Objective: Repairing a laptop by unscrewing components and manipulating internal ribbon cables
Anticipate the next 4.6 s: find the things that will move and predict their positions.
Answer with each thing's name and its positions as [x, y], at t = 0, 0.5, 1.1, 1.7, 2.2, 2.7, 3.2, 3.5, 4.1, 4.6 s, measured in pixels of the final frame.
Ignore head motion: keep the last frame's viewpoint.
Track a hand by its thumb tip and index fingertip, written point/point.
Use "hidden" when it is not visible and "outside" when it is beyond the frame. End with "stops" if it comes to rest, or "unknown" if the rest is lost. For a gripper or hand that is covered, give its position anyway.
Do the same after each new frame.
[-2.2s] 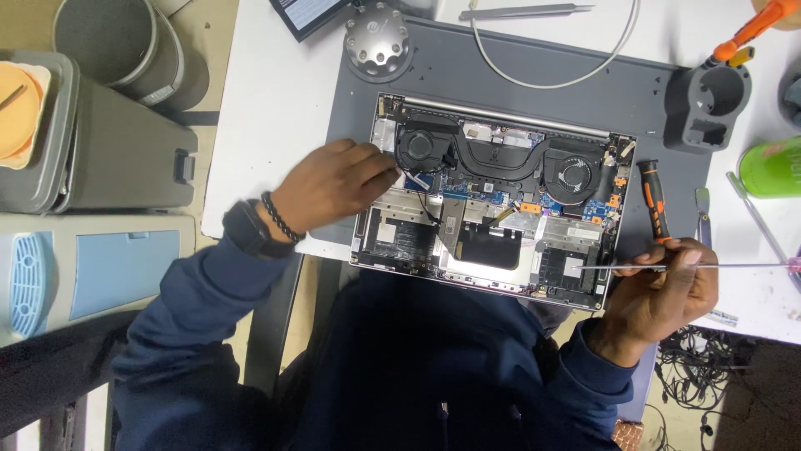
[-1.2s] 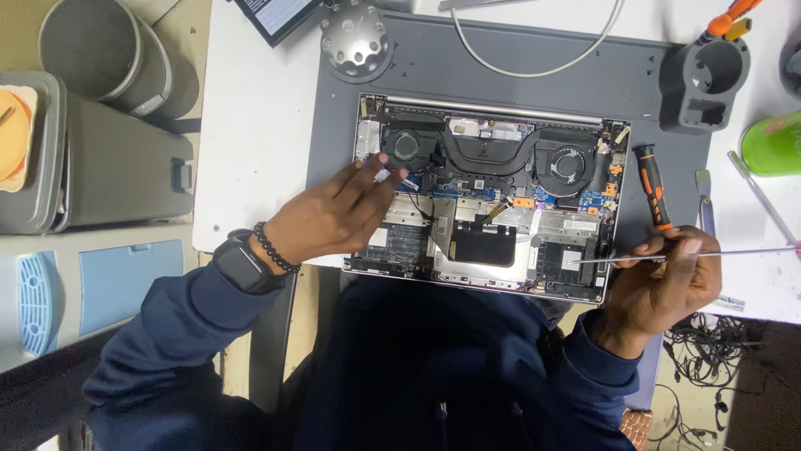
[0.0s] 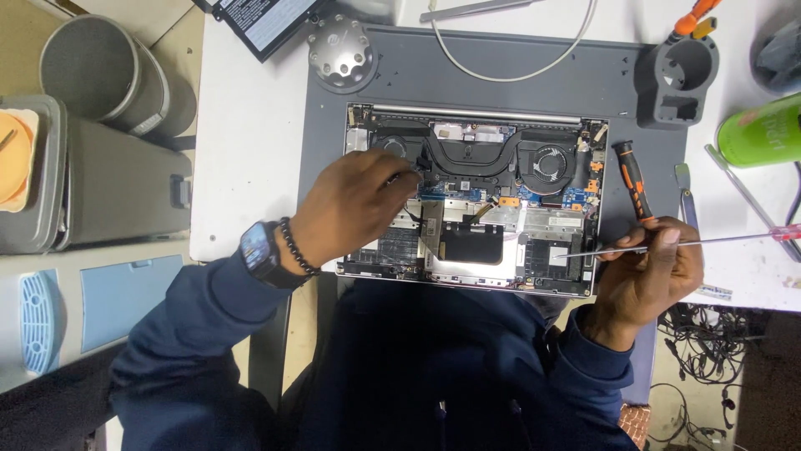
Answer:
long red-handled screwdriver: [701, 242] [694, 255] [633, 146] [604, 79] [602, 88] [585, 95] [541, 63] [564, 65] [554, 72] [541, 70]
left hand: [411, 184]/[413, 181] [432, 166]/[432, 172] [450, 174]/[464, 136] [450, 170]/[452, 149] [450, 166]/[452, 147] [481, 108]/[503, 34] [514, 92]/[542, 91] [520, 118]/[541, 99] [512, 100]/[538, 72] [530, 110]/[523, 86]
right hand: [674, 232]/[647, 231] [652, 246]/[641, 233] [588, 138]/[621, 122] [516, 102]/[534, 104] [515, 109]/[529, 109] [509, 127]/[515, 117] [598, 97]/outside [524, 54]/[568, 23] [667, 63]/[539, 115] unknown

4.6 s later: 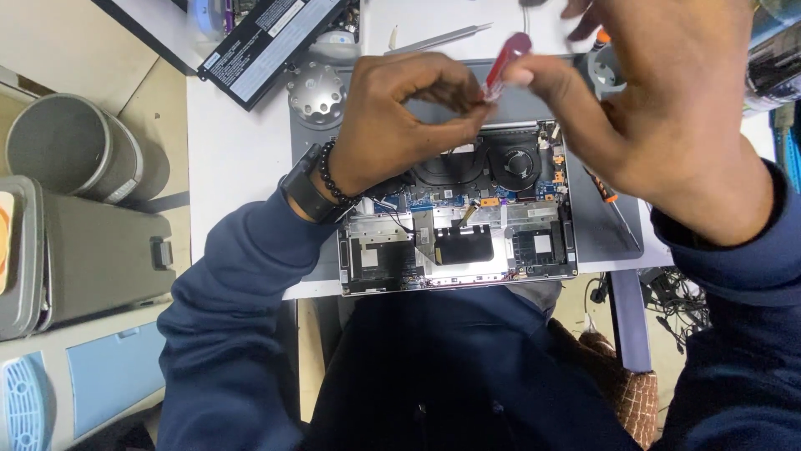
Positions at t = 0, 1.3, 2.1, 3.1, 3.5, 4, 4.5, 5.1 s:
long red-handled screwdriver: [496, 83] [502, 81] [491, 64] [674, 28] [662, 85] [640, 84] [620, 152] [493, 115]
left hand: [493, 116]/[483, 97] [491, 135]/[465, 114] [488, 154]/[461, 121] [426, 100]/[432, 97] [356, 83]/[381, 89] [346, 88]/[370, 93] [428, 156]/[443, 161] [416, 151]/[418, 158]

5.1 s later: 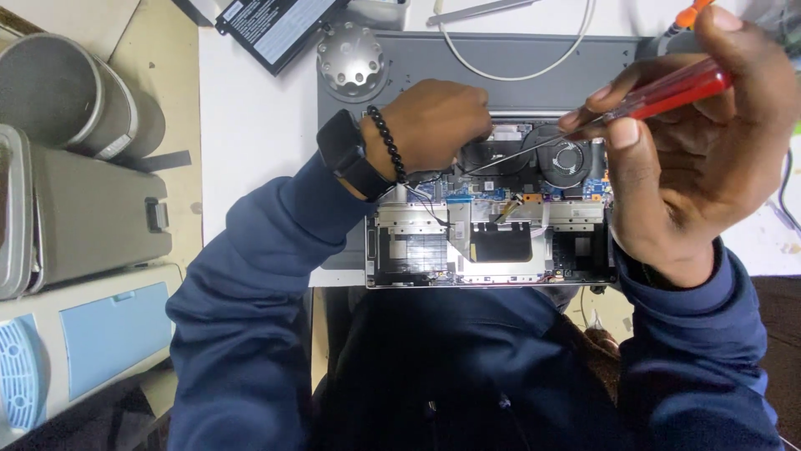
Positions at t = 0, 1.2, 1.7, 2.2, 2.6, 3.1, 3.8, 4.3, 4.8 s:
long red-handled screwdriver: [613, 118] [580, 122] [522, 142] [534, 151] [558, 145] [564, 115] [573, 98] [573, 84] [665, 82]
left hand: [454, 134]/[457, 142] [456, 132]/[463, 137] [489, 165]/[513, 153] [525, 165]/[529, 158] [538, 187]/[523, 168] [556, 169]/[517, 132] [536, 169]/[518, 132] [536, 153]/[512, 132] [453, 154]/[501, 106]
right hand: [630, 114]/[718, 33] [585, 108]/[633, 61] [540, 111]/[532, 130] [691, 113]/[567, 148] [615, 123]/[596, 117] [578, 137]/[597, 91] [601, 130]/[641, 33] [539, 148]/outside [702, 31]/[737, 13]

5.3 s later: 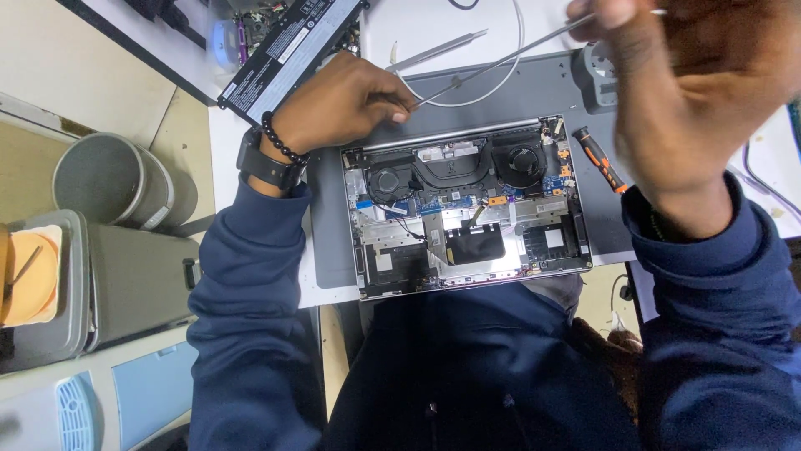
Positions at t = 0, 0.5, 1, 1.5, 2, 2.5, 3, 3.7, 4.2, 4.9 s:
long red-handled screwdriver: [557, 34] [595, 48] [601, 54] [570, 108] [556, 110] [533, 118] [540, 123] [529, 124] [516, 123] [616, 52]
left hand: [405, 111]/[414, 108] [353, 107]/[375, 108] [356, 102]/[370, 107] [494, 166]/[509, 150] [497, 165]/[507, 158] [502, 163]/[523, 153] [514, 163]/[536, 148] [523, 177]/[521, 135] [519, 181]/[507, 145] [454, 122]/[458, 125]
right hand: outside [663, 3]/[682, 12] [667, 10]/[694, 18] [580, 91]/[612, 23] [558, 100]/[570, 46] [527, 105]/[545, 69] [565, 104]/[590, 132] [534, 119]/[516, 89] [502, 143]/[527, 92] [641, 40]/[663, 22]

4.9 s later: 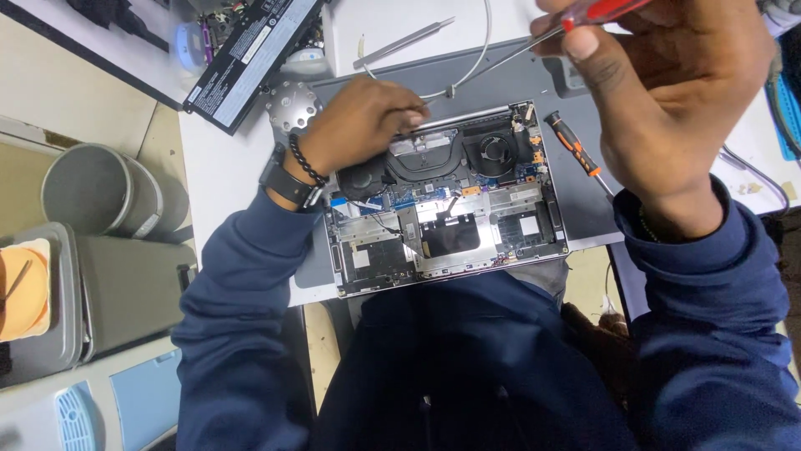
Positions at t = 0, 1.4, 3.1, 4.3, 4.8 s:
long red-handled screwdriver: [551, 34] [663, 60] hidden hidden hidden
left hand: [421, 113]/[426, 116] [341, 105]/[352, 113] [499, 180]/[499, 126] [488, 186]/[485, 164] [435, 188]/[448, 175]
right hand: [572, 20]/outside [746, 63]/[733, 41] unknown

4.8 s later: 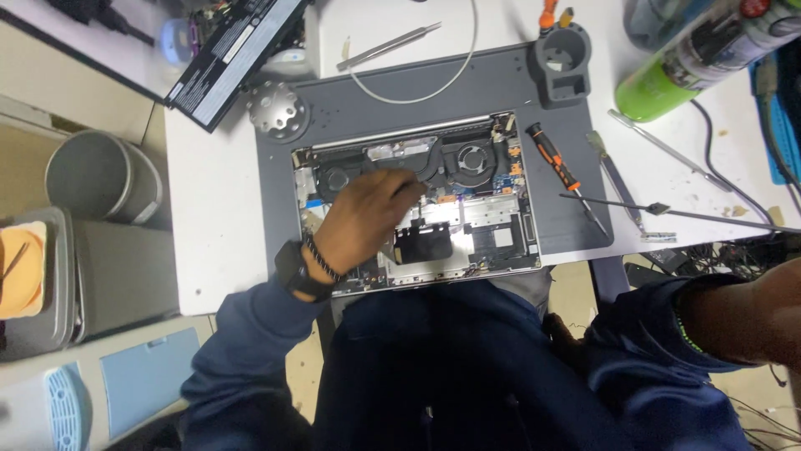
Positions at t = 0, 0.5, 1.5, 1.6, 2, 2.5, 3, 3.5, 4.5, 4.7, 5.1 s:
long red-handled screwdriver: hidden [708, 233] outside outside [727, 282] [668, 297] [633, 258] [523, 257] [523, 242] [519, 240] [515, 243]
left hand: [404, 201]/[417, 189] [416, 241]/[407, 218] [374, 222]/[395, 204] [377, 223]/[400, 204] [345, 207]/[351, 193] [353, 198]/[351, 182] [326, 204]/[325, 176] [322, 213]/[310, 191] [339, 221]/[324, 198] [345, 197]/[342, 191] [347, 194]/[339, 193]

